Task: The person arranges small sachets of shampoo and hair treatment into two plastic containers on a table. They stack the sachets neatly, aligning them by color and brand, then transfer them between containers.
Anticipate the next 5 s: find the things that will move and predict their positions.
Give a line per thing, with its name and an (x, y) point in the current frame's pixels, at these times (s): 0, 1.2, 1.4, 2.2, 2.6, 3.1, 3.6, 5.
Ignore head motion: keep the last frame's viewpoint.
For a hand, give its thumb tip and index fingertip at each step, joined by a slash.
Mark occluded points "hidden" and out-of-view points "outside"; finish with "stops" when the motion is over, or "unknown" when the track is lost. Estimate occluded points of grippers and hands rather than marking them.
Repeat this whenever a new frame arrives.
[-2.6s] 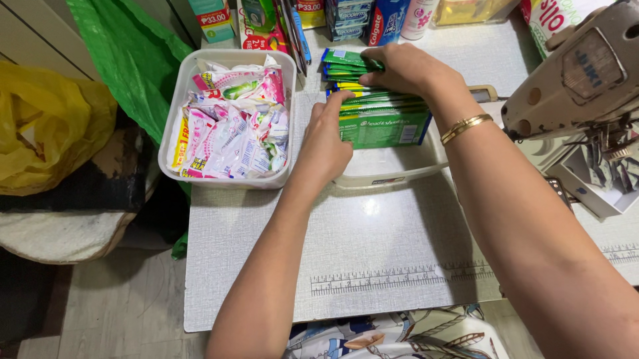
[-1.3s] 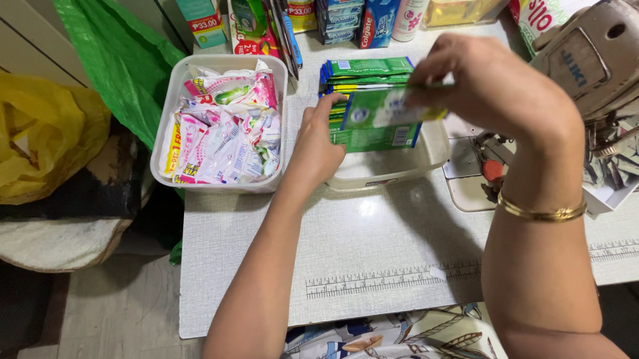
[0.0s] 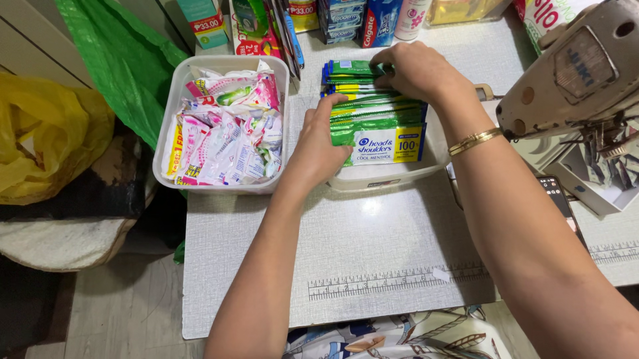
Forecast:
green Head & Shoulders sachet: (359, 69) (380, 28) (395, 30) (427, 47) (423, 48) (380, 145) (378, 154) (381, 158)
green Head & Shoulders sachet: hidden (375, 62) (389, 72) (378, 76) (399, 90) (399, 90) (399, 90) (428, 41)
left hand: (350, 149)/(343, 97) (350, 150)/(343, 96) (350, 150)/(343, 97) (360, 124)/(339, 83) (375, 132)/(370, 114) (282, 82)/(299, 64) (301, 83)/(308, 66) (310, 83)/(306, 65)
right hand: (381, 84)/(376, 63) (403, 42)/(409, 36) (420, 34)/(425, 26) (443, 38)/(445, 41) (439, 43)/(442, 47) (398, 134)/(387, 120) (384, 138)/(387, 129) (460, 45)/(460, 43)

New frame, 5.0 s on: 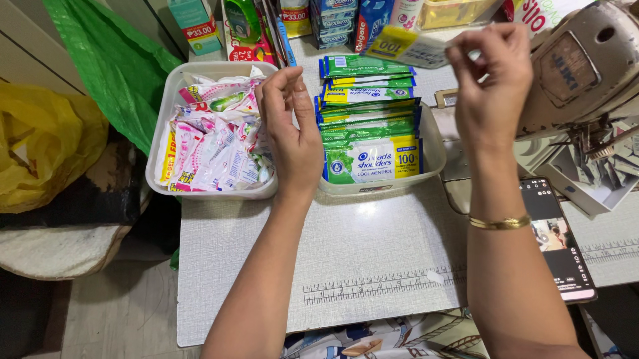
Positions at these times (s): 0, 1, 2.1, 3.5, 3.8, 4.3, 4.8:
green Head & Shoulders sachet: (414, 48) (377, 163) (377, 163) hidden hidden hidden hidden
green Head & Shoulders sachet: (365, 66) (359, 64) (385, 22) (375, 164) stops
green Head & Shoulders sachet: hidden hidden (369, 72) (369, 72) (369, 72) (366, 66) (384, 25)
left hand: (300, 90)/(297, 72) (313, 93)/(309, 73) (306, 99)/(282, 68) (305, 99)/(315, 79) (289, 121)/(284, 48) (237, 95)/(302, 41) (262, 98)/(290, 50)
right hand: (447, 50)/(447, 49) (379, 68)/(373, 54) (402, 17)/(406, 8) (419, 8)/(384, 25) outside/(384, 23) (374, 84)/(381, 64) (425, 30)/(412, 13)

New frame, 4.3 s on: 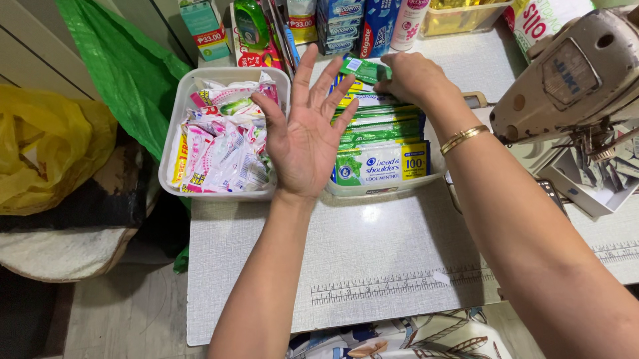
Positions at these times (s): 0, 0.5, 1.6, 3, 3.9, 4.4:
green Head & Shoulders sachet: (371, 72) (391, 32) (382, 167) hidden hidden hidden
green Head & Shoulders sachet: hidden (384, 78) (377, 79) (378, 162) (377, 168) (375, 173)
stack of green shampoo sachets: (379, 131) (379, 131) (379, 131) (379, 131) (367, 141) (374, 157)
left hand: (251, 98)/(312, 47) (276, 101)/(301, 55) (275, 111)/(268, 75) (281, 108)/(275, 75) (303, 105)/(306, 78) (344, 109)/(354, 134)
right hand: (379, 89)/(385, 70) (429, 38)/(416, 21) (380, 82)/(385, 68) (390, 148)/(381, 144) (390, 162)/(377, 93) (392, 180)/(385, 139)

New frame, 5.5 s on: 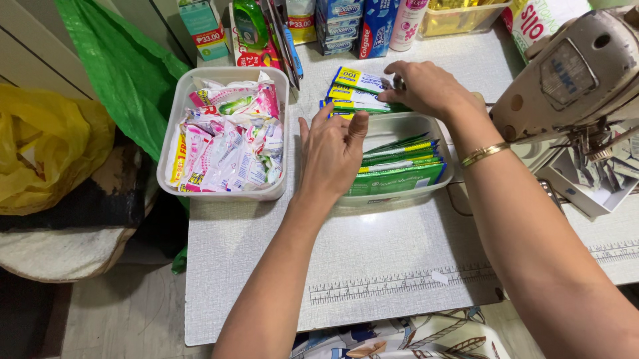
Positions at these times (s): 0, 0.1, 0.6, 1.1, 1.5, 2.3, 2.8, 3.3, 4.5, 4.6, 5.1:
green Head & Shoulders sachet: (373, 82) (376, 82) (382, 66) (394, 116) (384, 148) hidden hidden hidden hidden hidden hidden
green Head & Shoulders sachet: (367, 98) (367, 98) (367, 98) (367, 98) (367, 98) (381, 74) (391, 78) (394, 172) (389, 174) stops
green Head & Shoulders sachet: hidden hidden hidden hidden (372, 101) (372, 101) (372, 101) (372, 101) (371, 98) (371, 98) (375, 80)
left hand: (365, 118)/(357, 148) (367, 119)/(359, 151) (369, 119)/(350, 141) (360, 115)/(347, 133) (356, 111)/(359, 109) (322, 94)/(337, 95) (304, 97)/(328, 95) (301, 99)/(322, 94) (299, 98)/(314, 88) stops
right hand: (382, 95)/(389, 76) (386, 93)/(391, 77) (421, 60)/(410, 53) (434, 107)/(407, 105) (402, 133)/(381, 137) (396, 91)/(406, 66) (421, 80)/(410, 75) (410, 153)/(411, 144) (378, 116)/(385, 92) (379, 115)/(381, 80) (395, 100)/(389, 81)

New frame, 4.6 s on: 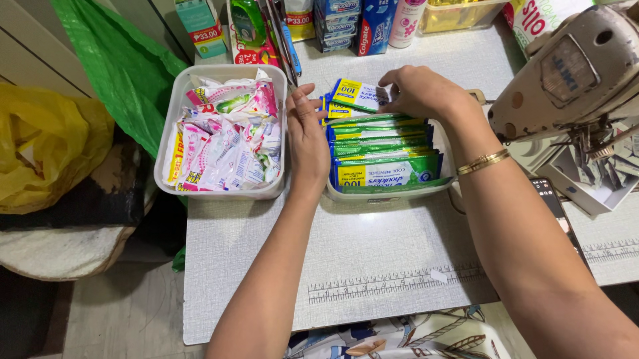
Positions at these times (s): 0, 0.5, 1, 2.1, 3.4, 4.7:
green Head & Shoulders sachet: (369, 96) (373, 78) (398, 62) (391, 176) hidden hidden
green Head & Shoulders sachet: hidden (367, 98) (377, 80) stops
green Head & Shoulders sachet: hidden (362, 106) (362, 106) (367, 103) (390, 111) (387, 176)
right hand: (377, 113)/(379, 78) (393, 98)/(387, 79) (426, 75)/(427, 73) (371, 104)/(377, 74) (415, 116)/(411, 108) (388, 81)/(386, 60)

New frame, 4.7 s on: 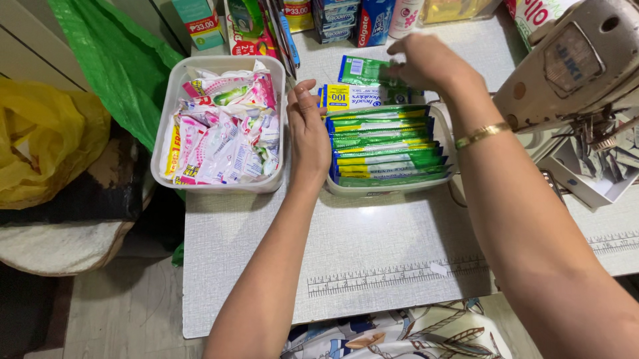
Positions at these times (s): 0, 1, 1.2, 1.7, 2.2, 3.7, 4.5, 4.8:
green Head & Shoulders sachet: (375, 72) (400, 52) (384, 76) (382, 158) (377, 163) hidden hidden hidden
green Head & Shoulders sachet: (364, 97) (364, 97) (364, 97) (364, 97) (364, 97) (355, 94) (393, 109) (380, 165)
right hand: (389, 73)/(388, 52) (412, 58)/(413, 47) (405, 96)/(399, 86) (399, 159)/(402, 145) (400, 160)/(393, 155) (377, 99)/(371, 85) (407, 123)/(405, 120) (404, 166)/(402, 151)

